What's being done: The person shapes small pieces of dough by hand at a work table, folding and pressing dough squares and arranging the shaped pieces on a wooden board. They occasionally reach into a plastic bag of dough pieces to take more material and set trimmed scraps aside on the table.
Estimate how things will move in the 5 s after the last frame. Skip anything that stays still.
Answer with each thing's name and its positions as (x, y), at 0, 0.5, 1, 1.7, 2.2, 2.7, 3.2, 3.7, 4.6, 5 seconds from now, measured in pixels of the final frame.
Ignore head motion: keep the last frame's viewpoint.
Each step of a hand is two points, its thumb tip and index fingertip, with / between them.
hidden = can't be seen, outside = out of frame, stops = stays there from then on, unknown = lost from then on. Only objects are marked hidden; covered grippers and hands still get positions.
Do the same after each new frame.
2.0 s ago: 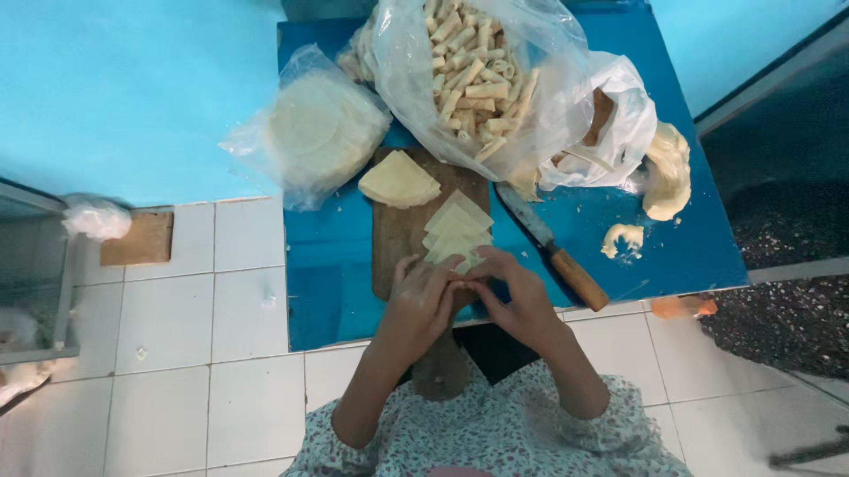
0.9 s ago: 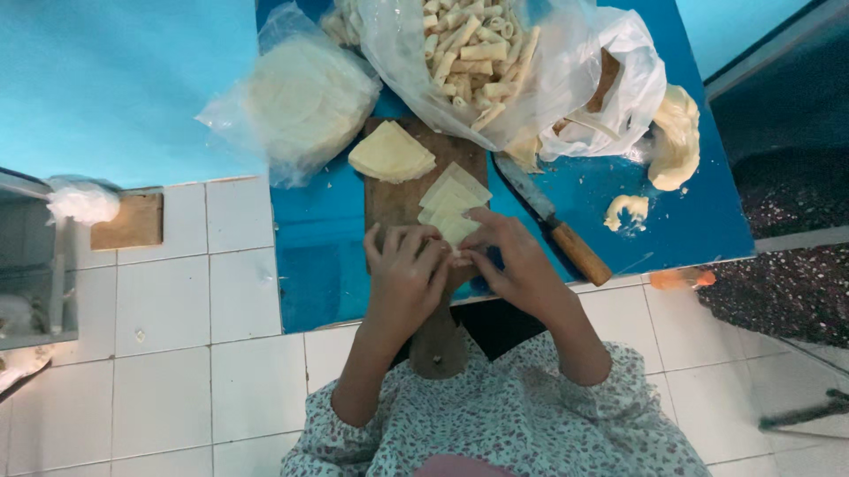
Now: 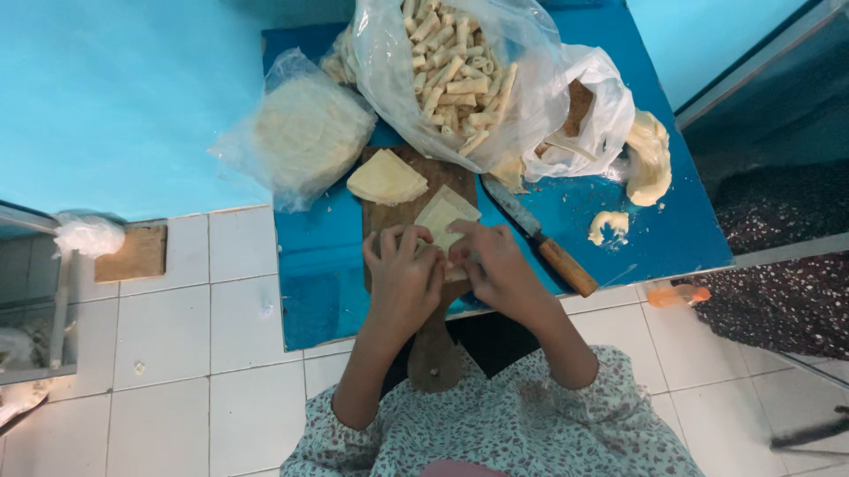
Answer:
small pale plastic spoon: (568, 144) (568, 144) (568, 144) (568, 144) (568, 144) (568, 144) (562, 137) (560, 131) (599, 120) (544, 199)
left hand: (439, 267)/(436, 263) (440, 268)/(437, 260) (442, 262)/(440, 256) (435, 251)/(433, 246) (424, 239)/(419, 229) (424, 241)/(419, 229) (420, 238)/(415, 228) (420, 231)/(415, 222) (436, 270)/(406, 247) (432, 280)/(417, 269)
right hand: (465, 264)/(455, 230) (460, 265)/(449, 237) (459, 263)/(454, 239) (462, 259)/(459, 242) (563, 278)/(619, 272) (600, 144)/(624, 119) (570, 145)/(587, 117) (579, 108)/(591, 71) (622, 114)/(635, 87) (589, 200)/(596, 176)

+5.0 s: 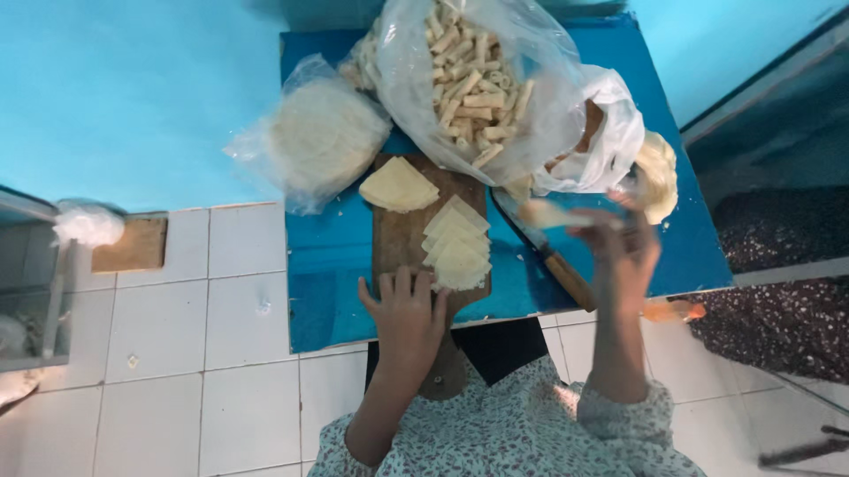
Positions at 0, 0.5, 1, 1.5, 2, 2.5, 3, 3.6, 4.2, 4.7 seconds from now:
small pale plastic spoon: (557, 216) (478, 270) (480, 280) (595, 201) (594, 151) stops
left hand: (445, 291)/(430, 280) (440, 282)/(429, 266) (441, 283)/(433, 265) (444, 281)/(437, 269) (458, 287)/(456, 272) (454, 291)/(452, 275) (458, 292)/(457, 279) (466, 306)/(465, 277) (459, 277)/(460, 267) (462, 280)/(458, 269)
right hand: (602, 219)/(610, 196) (517, 278)/(525, 258) (522, 291)/(531, 275) (624, 209)/(655, 196) (489, 277)/(504, 245) (473, 284)/(490, 254) (470, 294)/(477, 274) (479, 283)/(482, 266) (479, 275)/(481, 244) (473, 279)/(474, 250)

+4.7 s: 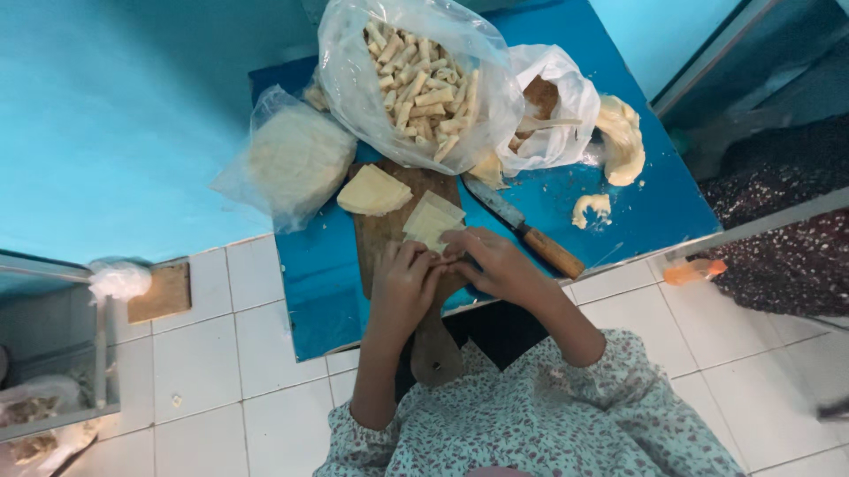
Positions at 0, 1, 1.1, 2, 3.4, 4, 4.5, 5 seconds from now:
left hand: (441, 270)/(434, 260) (425, 259)/(425, 254) (427, 258)/(425, 253) (428, 259)/(423, 248) (406, 246)/(397, 230) (412, 242)/(402, 229) stops
right hand: (454, 268)/(447, 239) (446, 260)/(431, 235) (442, 257)/(429, 234) (447, 254)/(432, 226) (483, 202)/(495, 187) (564, 134)/(575, 104) (549, 108)/(554, 95) (541, 114)/(548, 80)

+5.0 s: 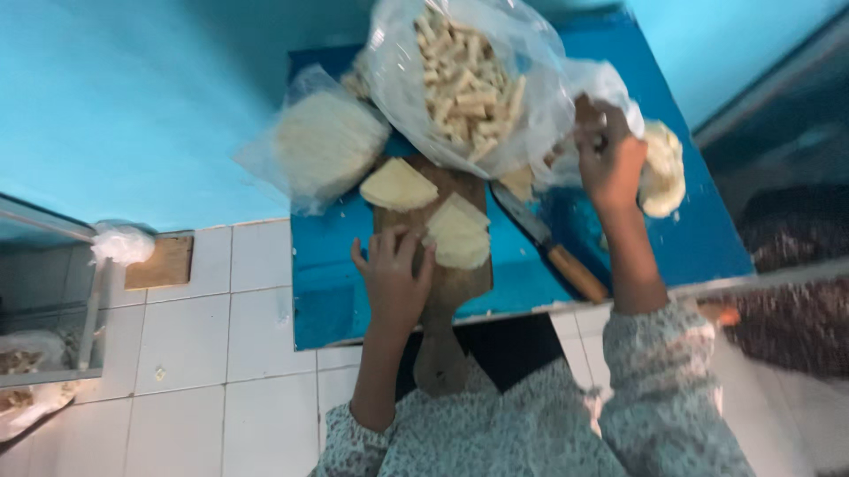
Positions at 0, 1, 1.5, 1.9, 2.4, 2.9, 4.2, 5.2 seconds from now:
small pale plastic spoon: (572, 140) (589, 162) (589, 163) (586, 163) (593, 162) (599, 159) (484, 240) (595, 159)
left hand: (432, 250)/(422, 235) (508, 419)/(508, 381) (538, 456)/(537, 420) (568, 448)/(567, 416) (539, 442)/(532, 415) (482, 423)/(474, 403) (443, 251)/(431, 240) (445, 249)/(439, 237)
right hand: (581, 134)/(594, 101) (626, 168)/(650, 142) (627, 173)/(648, 147) (627, 173)/(649, 146) (635, 172)/(657, 143) (639, 167)/(663, 140) (518, 243)/(528, 214) (622, 169)/(648, 148)

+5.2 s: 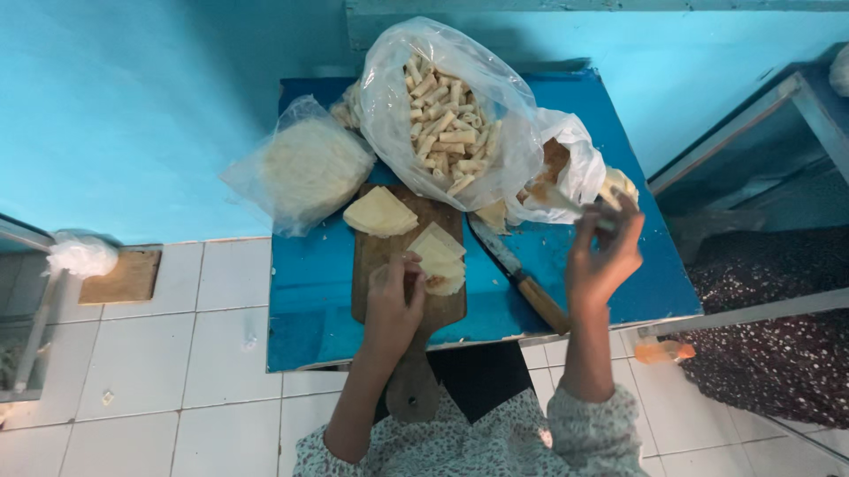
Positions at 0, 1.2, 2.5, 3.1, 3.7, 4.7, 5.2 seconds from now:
small pale plastic spoon: (562, 201) (547, 192) stops
thin pale dough wrapper: (440, 277) (441, 271) (435, 264) (437, 252) stops
left hand: (422, 278)/(417, 266) (430, 283)/(423, 255) (431, 289)/(432, 260) (423, 275)/(428, 241) (422, 274)/(426, 249) (425, 272)/(422, 258) (420, 264)/(421, 255)
right hand: (586, 212)/(608, 196) (450, 281)/(468, 248) (453, 283)/(462, 250) (449, 275)/(448, 234) (450, 271)/(444, 228) (448, 265)/(433, 229) (450, 271)/(448, 247)

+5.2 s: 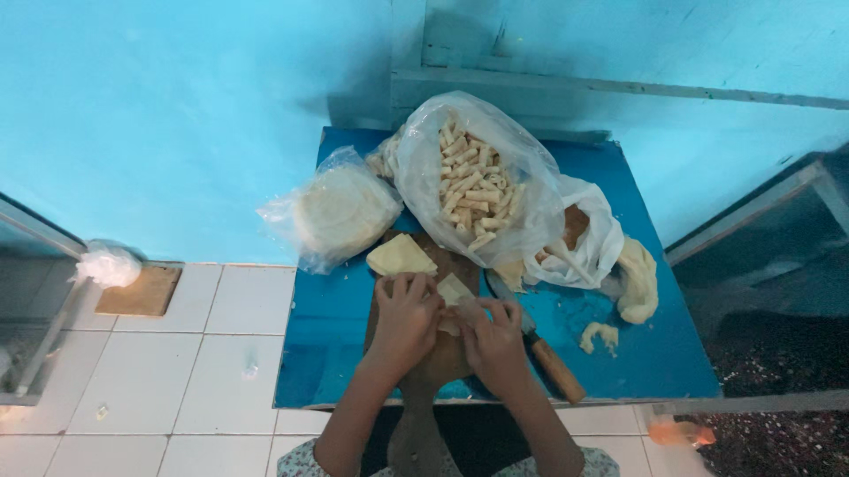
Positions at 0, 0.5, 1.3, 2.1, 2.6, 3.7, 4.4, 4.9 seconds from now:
small pale plastic spoon: (565, 257) (565, 257) (565, 257) (565, 257) (579, 243) (583, 245) (591, 245) (509, 312)
left hand: (435, 316)/(438, 307) (432, 314)/(434, 295) (448, 316)/(434, 273) (444, 314)/(422, 295) (441, 317)/(427, 306) (437, 318)/(428, 303) (434, 320)/(426, 299) (432, 317)/(423, 296)
right hand: (465, 326)/(465, 302) (456, 319)/(453, 288) (457, 316)/(475, 269) (581, 268)/(602, 249) (587, 252)/(592, 234) (607, 238)/(613, 214) (618, 241)/(630, 222) (552, 306)/(553, 289)

